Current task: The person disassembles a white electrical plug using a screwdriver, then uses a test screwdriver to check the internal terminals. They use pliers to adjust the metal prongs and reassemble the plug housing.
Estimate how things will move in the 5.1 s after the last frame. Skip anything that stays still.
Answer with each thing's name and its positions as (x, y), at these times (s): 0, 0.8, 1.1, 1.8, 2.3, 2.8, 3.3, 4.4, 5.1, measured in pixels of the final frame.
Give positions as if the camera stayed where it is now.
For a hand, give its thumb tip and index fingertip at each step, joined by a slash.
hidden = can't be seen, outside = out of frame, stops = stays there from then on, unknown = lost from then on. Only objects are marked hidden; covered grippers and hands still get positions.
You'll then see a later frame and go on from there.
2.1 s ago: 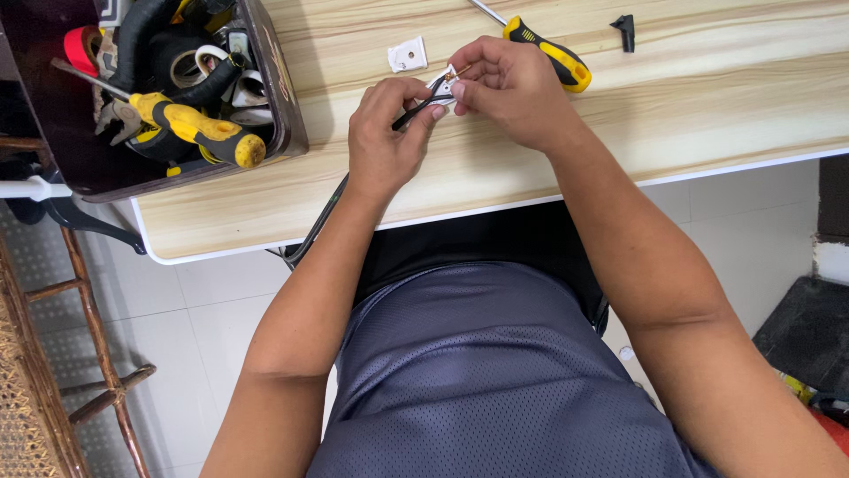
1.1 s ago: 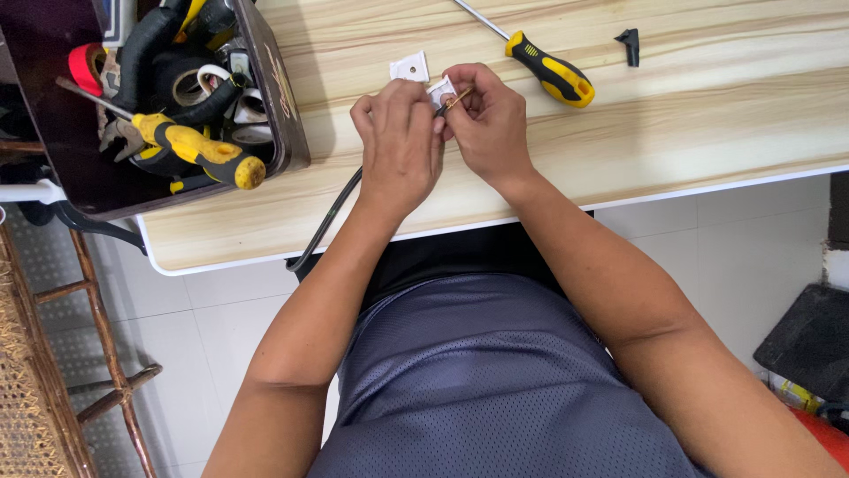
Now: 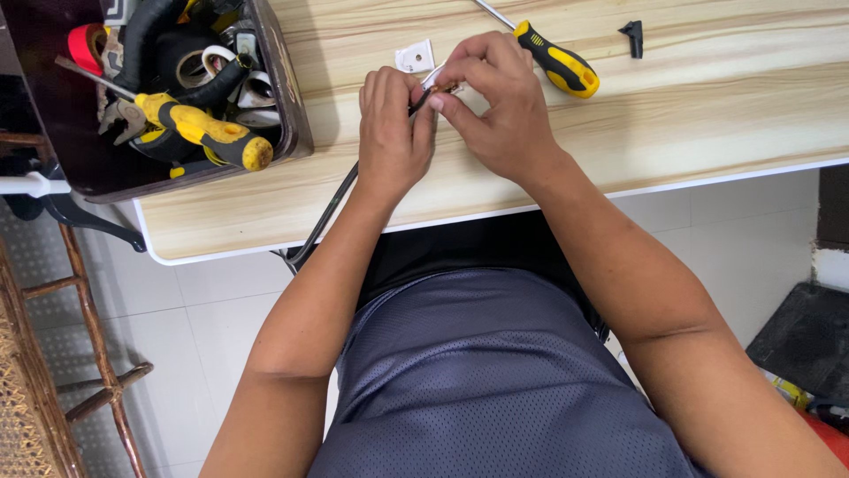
white electrical plug with brass prongs: (436, 82) (447, 85) (448, 83) (454, 95) (456, 111) stops
left hand: (436, 97)/(418, 96) (449, 109)/(447, 90) (443, 103)/(440, 92) (457, 112)/(463, 97) (455, 119)/(457, 110) (448, 116)/(447, 112) (441, 117)/(436, 111) (442, 115)/(437, 111) (449, 111)/(446, 108)
right hand: (434, 103)/(442, 85) (461, 105)/(460, 91) (465, 97)/(461, 88) (467, 97)/(469, 98) (460, 105)/(462, 101) (458, 110)/(455, 104) (461, 105)/(459, 98) (464, 100)/(462, 98) (462, 97)/(463, 95)

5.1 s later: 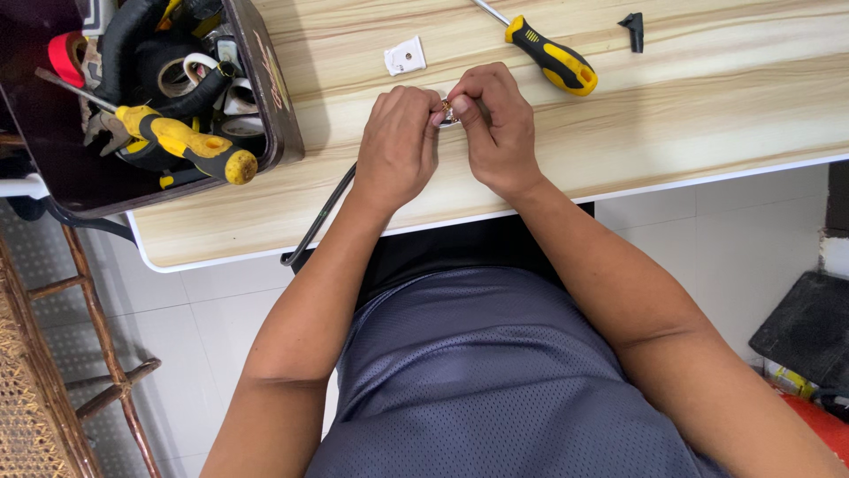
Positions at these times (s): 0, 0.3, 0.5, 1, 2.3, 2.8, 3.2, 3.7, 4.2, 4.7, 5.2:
white electrical plug with brass prongs: (447, 114) (446, 126) (444, 126) (442, 135) (445, 118) (439, 109) (443, 112) (437, 104) stops
black and yellow screwdriver: (536, 45) (536, 45) (536, 45) (536, 45) (536, 45) (536, 45) (536, 45) (540, 31) (581, 121) (559, 119) (556, 121)
left hand: (441, 110)/(437, 108) (431, 107)/(433, 105) (427, 100)/(425, 104) (424, 96)/(420, 100) (447, 113)/(427, 84) (438, 110)/(436, 86) (439, 109)/(436, 95) (431, 100)/(422, 93) (428, 108)/(416, 103) stops
right hand: (454, 96)/(455, 93) (447, 102)/(446, 105) (446, 106)/(445, 106) (442, 113)/(439, 109) (452, 93)/(450, 91) (443, 109)/(447, 98) (447, 102)/(446, 92) (564, 61)/(567, 34) (614, 128)/(617, 98) (591, 124)/(588, 99) (587, 125)/(583, 108)

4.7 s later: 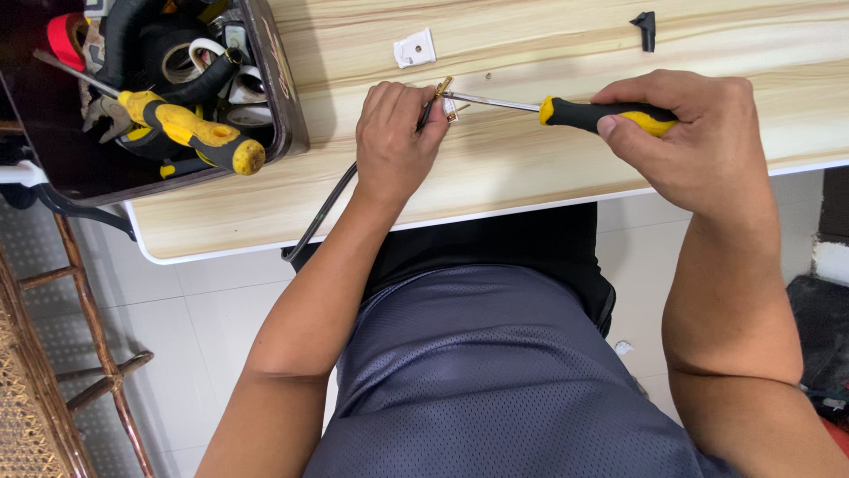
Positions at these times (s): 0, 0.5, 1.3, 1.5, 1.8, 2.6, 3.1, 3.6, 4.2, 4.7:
white electrical plug with brass prongs: (448, 104) (447, 103) (448, 107) (445, 109) (448, 105) (440, 93) (437, 91) (440, 93) (443, 95) (446, 98)
black power cord: (332, 200) (330, 201) (331, 202) (332, 203) (333, 203) (334, 217) (342, 213) (340, 211) (338, 217) (337, 217)
black and yellow screwdriver: (577, 114) (573, 116) (567, 129) (565, 130) (575, 124) (538, 45) (545, 46) stops
dark gray test screwdriver: hidden hidden hidden hidden hidden hidden hidden hidden (533, 98) (517, 105)
left hand: (441, 103)/(432, 95) (439, 99)/(427, 96) (438, 105)/(432, 97) (436, 108)/(431, 98) (439, 101)/(427, 95) (432, 91)/(419, 85) (432, 84)/(417, 76) (434, 88)/(419, 72) (442, 90)/(427, 93) (439, 93)/(425, 93)
right hand: (610, 120)/(607, 94) (604, 121)/(600, 104) (597, 131)/(584, 120) (593, 140)/(589, 121) (611, 129)/(600, 110) (546, 79)/(564, 28) outside outside (585, 96)/(574, 84) (560, 106)/(553, 95)

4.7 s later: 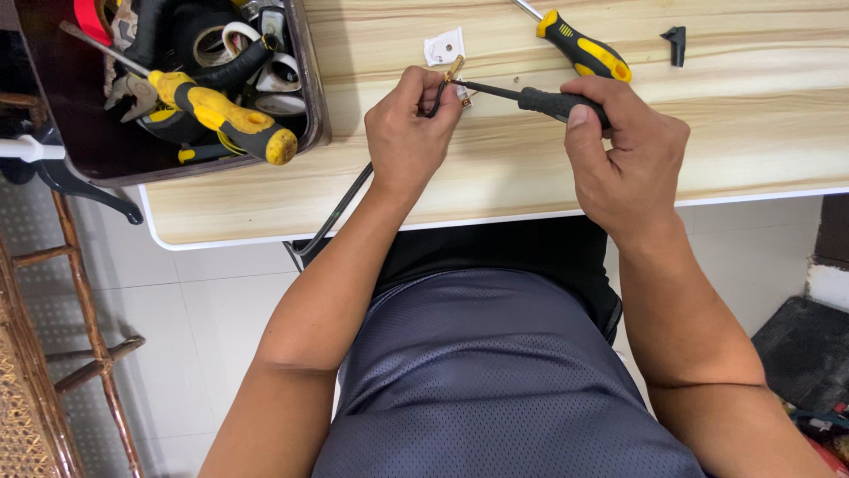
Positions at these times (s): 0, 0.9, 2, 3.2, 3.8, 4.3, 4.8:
black power cord: (344, 203) (348, 199) (343, 204) (430, 106) stops
dark gray test screwdriver: (535, 100) (530, 117) (532, 111) (507, 129) (516, 115) (520, 113) (523, 112)
left hand: (454, 85)/(440, 84) (451, 86)/(441, 80) (434, 76)/(439, 80) (430, 75)/(432, 64) (432, 80)/(431, 70) (437, 80)/(434, 73) (438, 85)/(437, 75)
right hand: (577, 103)/(571, 92) (542, 129)/(540, 123) (542, 128)/(545, 106) (513, 146)/(534, 127) (525, 129)/(545, 116) (524, 128)/(527, 104) (527, 127)/(533, 99)

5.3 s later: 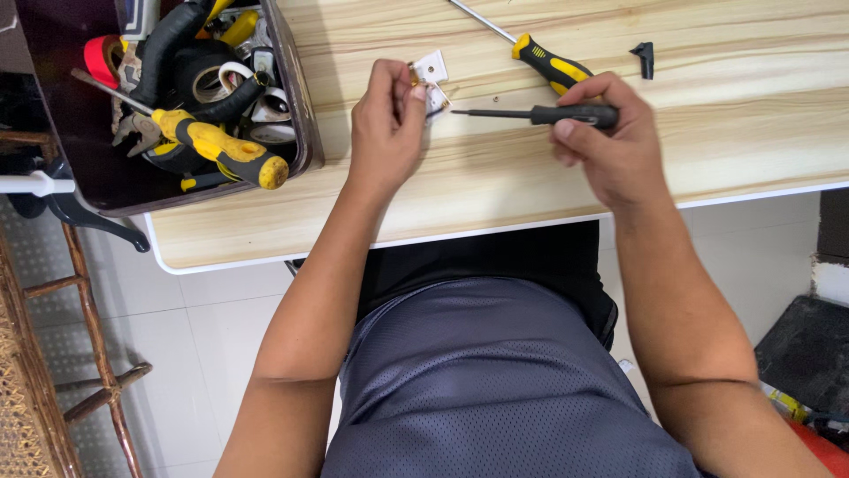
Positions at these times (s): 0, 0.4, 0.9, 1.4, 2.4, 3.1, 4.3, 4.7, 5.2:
black power cord: (428, 116) (413, 127) (414, 128) (419, 125) (424, 124) stops
dark gray test screwdriver: (541, 116) (514, 95) (509, 97) (513, 111) (509, 122) (516, 111) (514, 109) (514, 115) (515, 120)
right hand: (557, 125)/(568, 105) (541, 98)/(554, 88) (531, 98)/(547, 95) (526, 121)/(525, 106) (524, 131)/(535, 121) (526, 127)/(546, 94) (538, 105)/(537, 88) (527, 116)/(528, 106) (524, 130)/(521, 107)

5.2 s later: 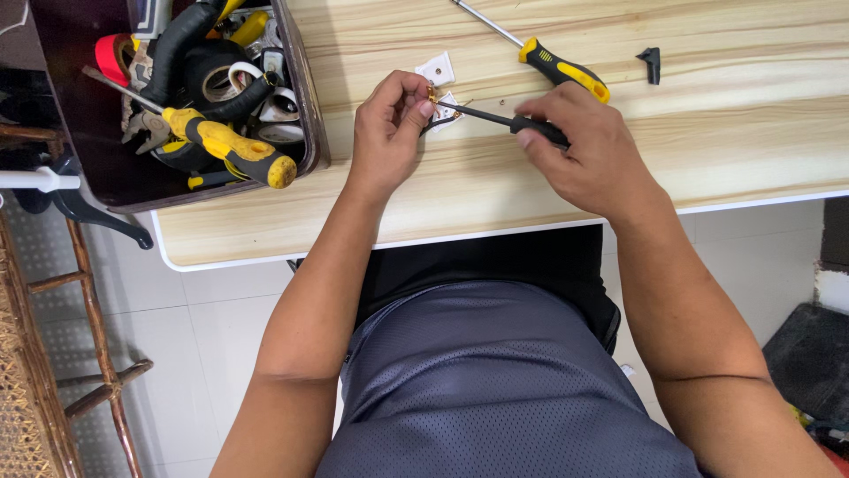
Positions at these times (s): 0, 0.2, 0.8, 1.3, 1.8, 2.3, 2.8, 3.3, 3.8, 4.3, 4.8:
dark gray test screwdriver: (517, 125) (520, 123) (605, 66) (553, 72) (532, 82) (530, 86) (531, 76) stops
right hand: (526, 134)/(523, 111) (536, 127)/(529, 114) (645, 72)/(671, 26) (594, 58)/(627, 27) (568, 67)/(600, 38) (566, 69)/(602, 36) (577, 64)/(610, 45) (578, 70)/(612, 48) (581, 66)/(611, 48) (584, 65)/(614, 45) (582, 66)/(607, 50)

